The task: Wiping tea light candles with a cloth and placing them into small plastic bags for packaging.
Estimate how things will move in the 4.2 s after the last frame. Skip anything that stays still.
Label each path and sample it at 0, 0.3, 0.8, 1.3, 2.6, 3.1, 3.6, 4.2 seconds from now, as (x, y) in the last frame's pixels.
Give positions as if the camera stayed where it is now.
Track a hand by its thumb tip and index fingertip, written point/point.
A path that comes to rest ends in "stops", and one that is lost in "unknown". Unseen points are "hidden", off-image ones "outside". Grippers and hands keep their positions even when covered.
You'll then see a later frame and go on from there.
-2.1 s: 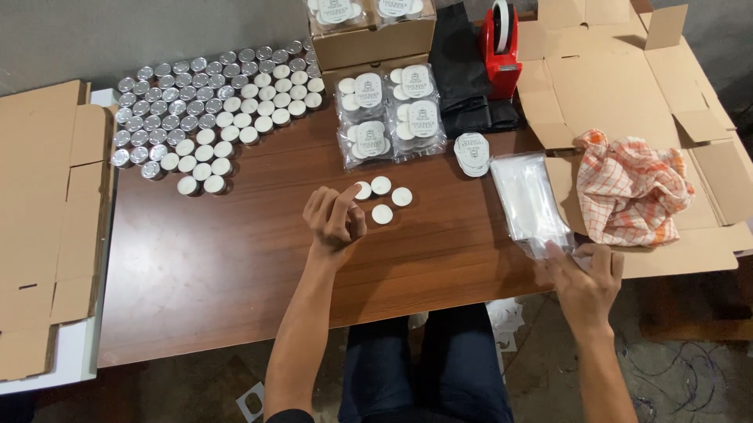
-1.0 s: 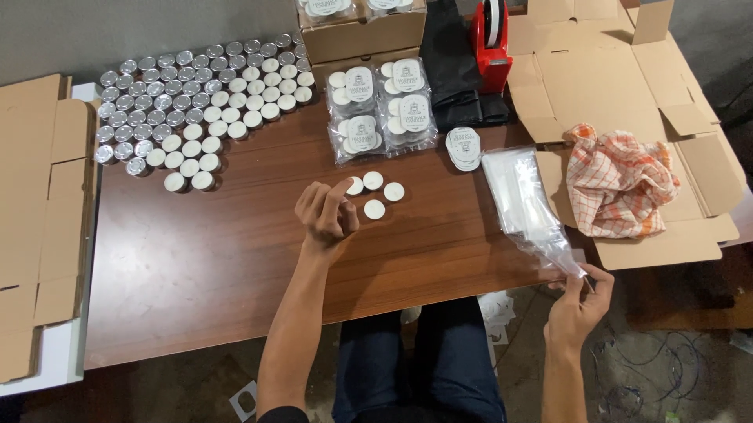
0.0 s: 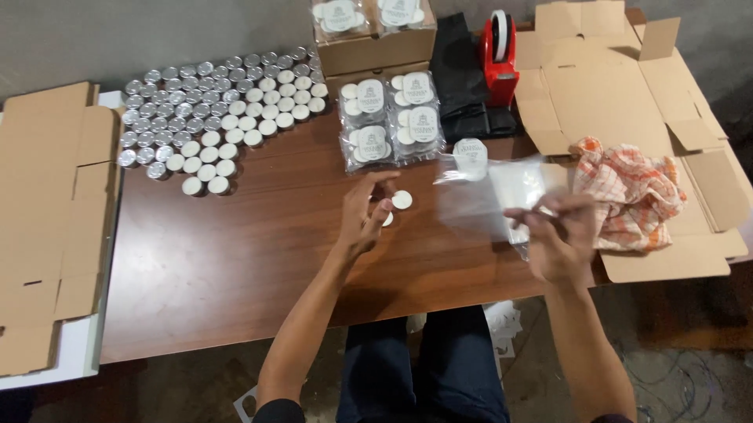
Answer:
clear plastic bag: (482, 197) (426, 169) (444, 199) (415, 202) (367, 175) (361, 180) (372, 182) (380, 183)
clear plastic bag: (500, 200) (454, 158) (495, 176) (591, 193) (572, 190) stops
white tea light candle: (402, 200) (402, 200) (402, 200) (402, 200) (402, 200) (400, 195) (421, 167) (417, 162)
left hand: (387, 200)/(398, 174) (395, 181)/(401, 159) (416, 211)/(413, 176) (400, 206)/(409, 188) (352, 180)/(353, 173) (354, 184)/(356, 178) (362, 187)/(366, 180) (364, 189)/(368, 170)
right hand: (530, 214)/(554, 207) (461, 177)/(481, 145) (509, 178)/(518, 169) (584, 192)/(612, 187) (401, 159)/(405, 159) (406, 211)/(406, 186) (421, 187)/(424, 161) (416, 179)/(424, 154)

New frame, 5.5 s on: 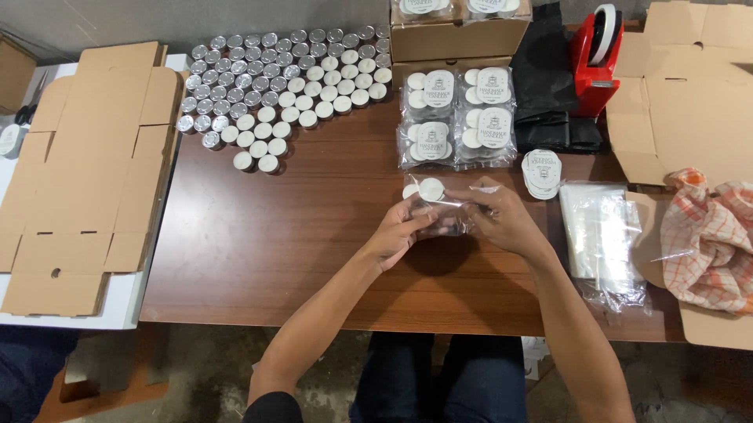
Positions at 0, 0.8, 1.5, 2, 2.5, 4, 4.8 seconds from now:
clear plastic bag: (447, 206) (453, 208) (420, 190) (435, 190) (442, 192) (452, 201) (454, 208)
white tea light candle: (432, 189) (427, 188) (397, 172) (404, 175) (411, 178) (429, 190) (431, 191)
white tea light candle: hidden hidden (435, 192) (501, 164) (491, 174) (448, 205) (431, 216)
left hand: (435, 215)/(439, 194) (417, 190)/(435, 194) (388, 170)/(403, 171) (394, 174)/(411, 171) (401, 179)/(415, 172) (418, 197)/(427, 193) (422, 202)/(433, 197)
right hand: (467, 207)/(449, 196) (470, 210)/(442, 201) (448, 211)/(443, 185) (494, 178)/(512, 154) (487, 191)/(497, 163) (473, 200)/(460, 197) (479, 211)/(449, 206)

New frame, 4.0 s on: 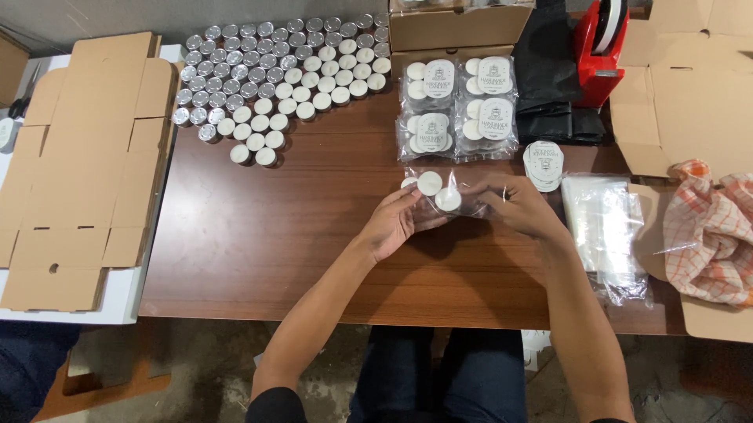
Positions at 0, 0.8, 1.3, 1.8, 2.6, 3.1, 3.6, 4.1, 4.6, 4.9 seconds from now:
clear plastic bag: (453, 195) (455, 202) (432, 180) (413, 175) (448, 193) (454, 201) (454, 200) (444, 193) (392, 151) (404, 158)
white tea light candle: (429, 183) (431, 184) (400, 167) (391, 162) (423, 181) (432, 189) (430, 188) (418, 185) (368, 159) (381, 167)
white tea light candle: (448, 199) (431, 210) (405, 191) (399, 187) (423, 206) (433, 214) (433, 214) (427, 209) (383, 179) (396, 185)
white tea light candle: (432, 216) (432, 216) (432, 216) (446, 199) (479, 188) (458, 189) (454, 185) (443, 177) (388, 144) (402, 152)
left hand: (418, 191)/(428, 187) (422, 195)/(433, 190) (392, 168)/(407, 167) (384, 163)/(398, 162) (416, 184)/(429, 184) (426, 192)/(440, 191) (427, 192)/(442, 189) (409, 192)/(421, 187) (360, 160)/(379, 151) (374, 164)/(392, 156)
right hand: (474, 194)/(461, 190) (480, 204)/(449, 200) (494, 175)/(480, 165) (444, 219)/(454, 189) (477, 209)/(477, 174) (469, 208)/(467, 176) (469, 196)/(472, 186) (481, 177)/(476, 172) (428, 207)/(436, 190) (409, 206)/(425, 183)

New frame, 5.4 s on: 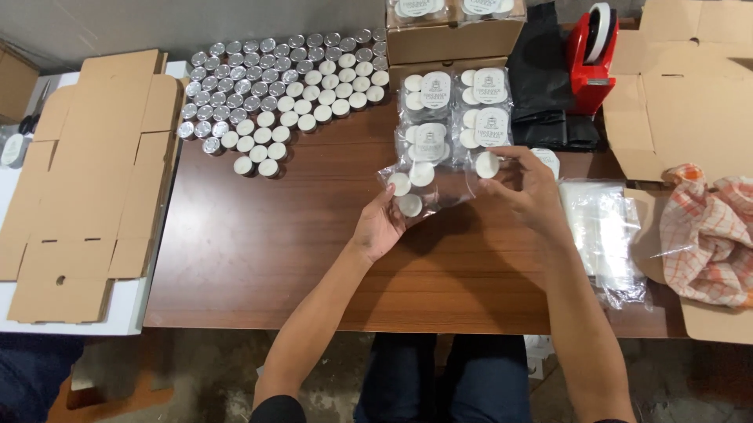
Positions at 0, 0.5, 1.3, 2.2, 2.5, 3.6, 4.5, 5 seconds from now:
clear plastic bag: (428, 186) (442, 197) (442, 199) (420, 176) (445, 199) (445, 202) (449, 203) (449, 206)
white tea light candle: (399, 183) (412, 192) (415, 194) (401, 193) (433, 195) (438, 206) (436, 212) (435, 214)
white tea light candle: (409, 204) (420, 214) (425, 216) (421, 210) (428, 214) (441, 225) stops
white tea light candle: (421, 174) (437, 186) (438, 182) (419, 176) (459, 202) (460, 198) (463, 209) (462, 211)
white tea light candle: (487, 165) (464, 197) (452, 201) (437, 193) (452, 219) (465, 220) (463, 225) (461, 228)
white printed label card: (545, 165) (545, 165) (545, 165) (545, 165) (545, 165) (542, 171) (539, 152) (463, 162)
left hand: (392, 182)/(407, 177) (414, 195)/(423, 189) (420, 203)/(427, 193) (412, 193)/(415, 178) (420, 202)/(424, 183) (433, 208)/(443, 193) (439, 223)/(444, 196) (442, 223)/(446, 197)
right hand: (483, 183)/(494, 151) (467, 215)/(459, 181) (479, 194)/(462, 190) (456, 184)/(455, 180) (470, 185)/(466, 181) (537, 165)/(558, 158) (554, 158)/(554, 126) (475, 152)/(459, 139)

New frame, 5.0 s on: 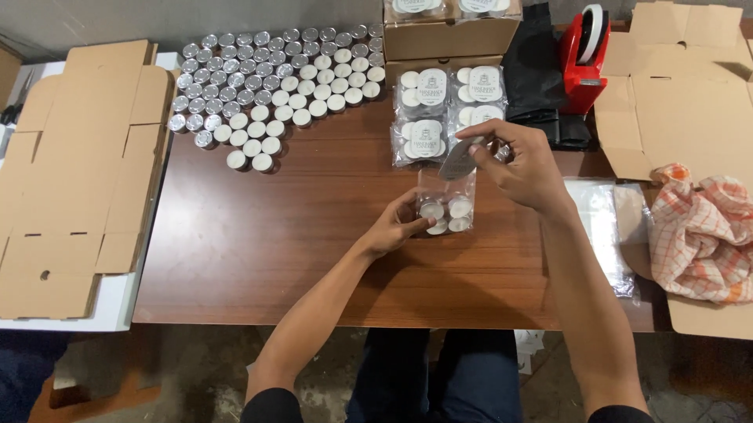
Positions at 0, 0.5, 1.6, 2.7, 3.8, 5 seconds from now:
white printed label card: (462, 157) (447, 184) (454, 214) (446, 215) (447, 211) (451, 211)
left hand: (439, 219)/(443, 193) (436, 220)/(440, 188) (438, 222)/(443, 197) (437, 225)/(441, 195) (428, 210)/(439, 183) (426, 197)/(437, 190)
right hand: (473, 148)/(458, 134) (454, 173)/(443, 166) (456, 195)/(453, 194) (451, 201)/(459, 199) (466, 197)/(459, 195) (475, 195)/(468, 191)

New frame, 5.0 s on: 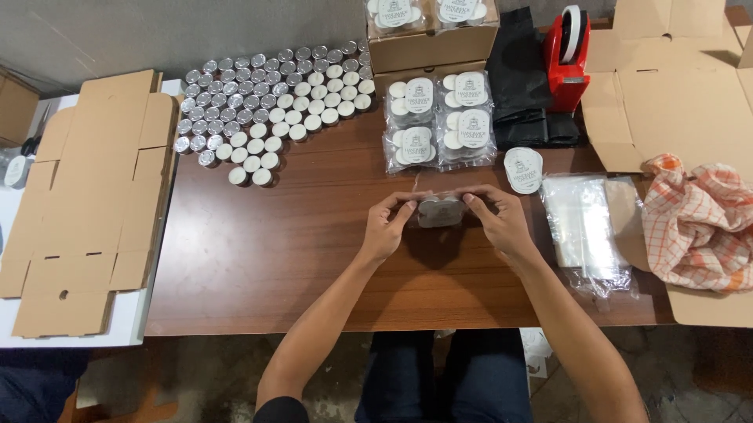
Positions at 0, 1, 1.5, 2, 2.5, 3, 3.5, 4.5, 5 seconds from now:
clear plastic bag: (439, 207) (444, 204) (446, 206) (446, 204) (446, 205) (444, 204) (445, 209) (442, 211) (429, 195)
white printed label card: (440, 211) (445, 210) (447, 212) (446, 212) (447, 216) (448, 214) (447, 216) (445, 210) (434, 193)
left hand: (417, 199)/(427, 192) (423, 207)/(424, 200) (420, 207)/(421, 202) (417, 209)/(424, 205) (419, 217)/(422, 221) (418, 213)/(422, 220) (432, 224)/(426, 188) (436, 216)/(432, 200) (423, 205)/(416, 197)
right hand: (464, 195)/(457, 192) (464, 195)/(458, 189) (468, 198)/(465, 197) (471, 197)/(467, 201) (475, 202)/(480, 215) (474, 202)/(461, 199) (459, 219)/(458, 207) (457, 208)/(454, 199) (592, 86)/(592, 92)

